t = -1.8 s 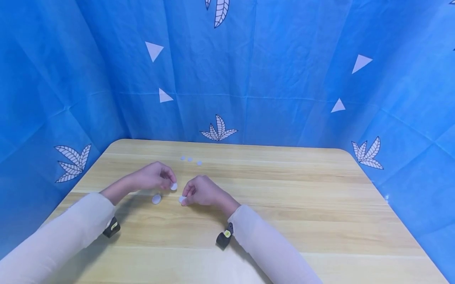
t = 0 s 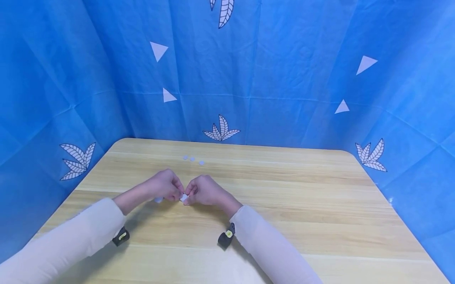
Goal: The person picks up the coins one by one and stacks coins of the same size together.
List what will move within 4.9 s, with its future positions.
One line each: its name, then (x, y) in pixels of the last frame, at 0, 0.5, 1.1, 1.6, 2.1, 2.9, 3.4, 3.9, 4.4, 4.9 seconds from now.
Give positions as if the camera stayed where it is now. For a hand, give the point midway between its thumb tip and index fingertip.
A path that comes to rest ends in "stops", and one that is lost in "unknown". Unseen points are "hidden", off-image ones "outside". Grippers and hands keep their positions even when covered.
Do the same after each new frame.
right hand: (182, 202) (182, 202) (182, 201) (183, 201) (182, 202) (191, 193) (202, 173) (202, 163) (198, 162) (197, 163)

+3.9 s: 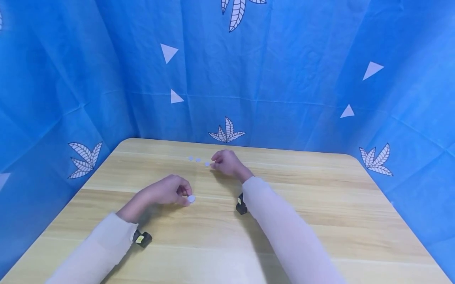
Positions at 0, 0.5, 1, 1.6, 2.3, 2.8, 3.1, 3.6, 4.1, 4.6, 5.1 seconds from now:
small silver coin: (207, 164) (207, 164) (207, 164) (208, 166) (216, 170) (218, 173) (219, 174) (220, 177) (221, 182) (221, 186) (220, 190)
right hand: (208, 164) (204, 163) (203, 164) (204, 165) (211, 169) (214, 173) (215, 175) (217, 178) (217, 182) (217, 186) (217, 190)

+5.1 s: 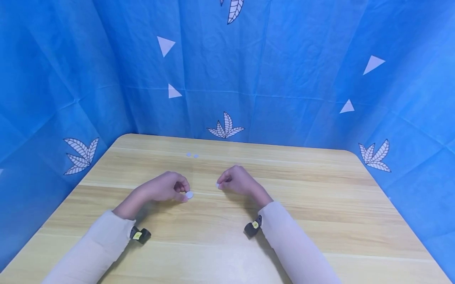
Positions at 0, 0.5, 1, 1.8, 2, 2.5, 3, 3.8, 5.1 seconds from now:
small silver coin: (218, 186) (215, 190) (214, 193) (212, 196) stops
left hand: (183, 198) (183, 198) (183, 198) (184, 198) (184, 198) (184, 198) (183, 197) (184, 178) (183, 152)
right hand: (215, 187) (213, 191) (211, 194) (209, 198) stops

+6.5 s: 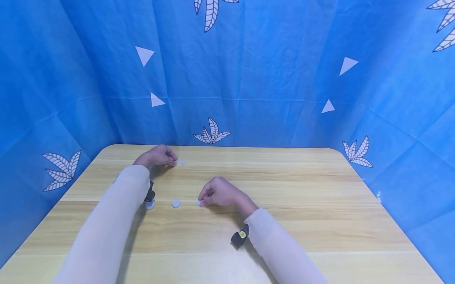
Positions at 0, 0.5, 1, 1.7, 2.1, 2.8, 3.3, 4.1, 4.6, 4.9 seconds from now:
small silver coin: (176, 163) (175, 162) (175, 161) (172, 161) (171, 162) (178, 172) (183, 182) (188, 189) (193, 194) (195, 196)
left hand: (173, 162) (172, 163) (171, 160) (167, 159) (167, 160) (173, 172) (180, 180) (184, 189) (188, 194) (189, 196)

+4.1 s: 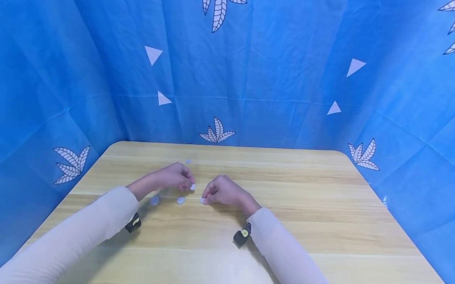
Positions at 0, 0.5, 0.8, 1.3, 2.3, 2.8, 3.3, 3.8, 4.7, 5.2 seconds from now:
small silver coin: (193, 187) (197, 192) (199, 194) (200, 198) stops
left hand: (189, 186) (192, 192) (194, 193) (195, 197) (194, 198) (194, 200) (194, 201) (195, 201) (193, 196) (186, 177)

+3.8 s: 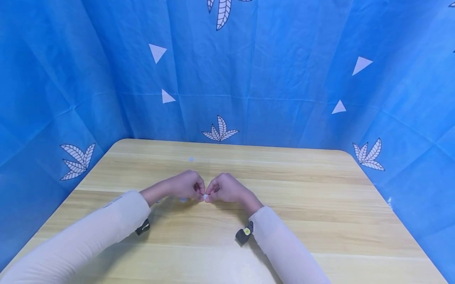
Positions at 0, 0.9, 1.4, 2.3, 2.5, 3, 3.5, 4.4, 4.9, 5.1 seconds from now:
left hand: (198, 199) (195, 194) (189, 176) (188, 159) stops

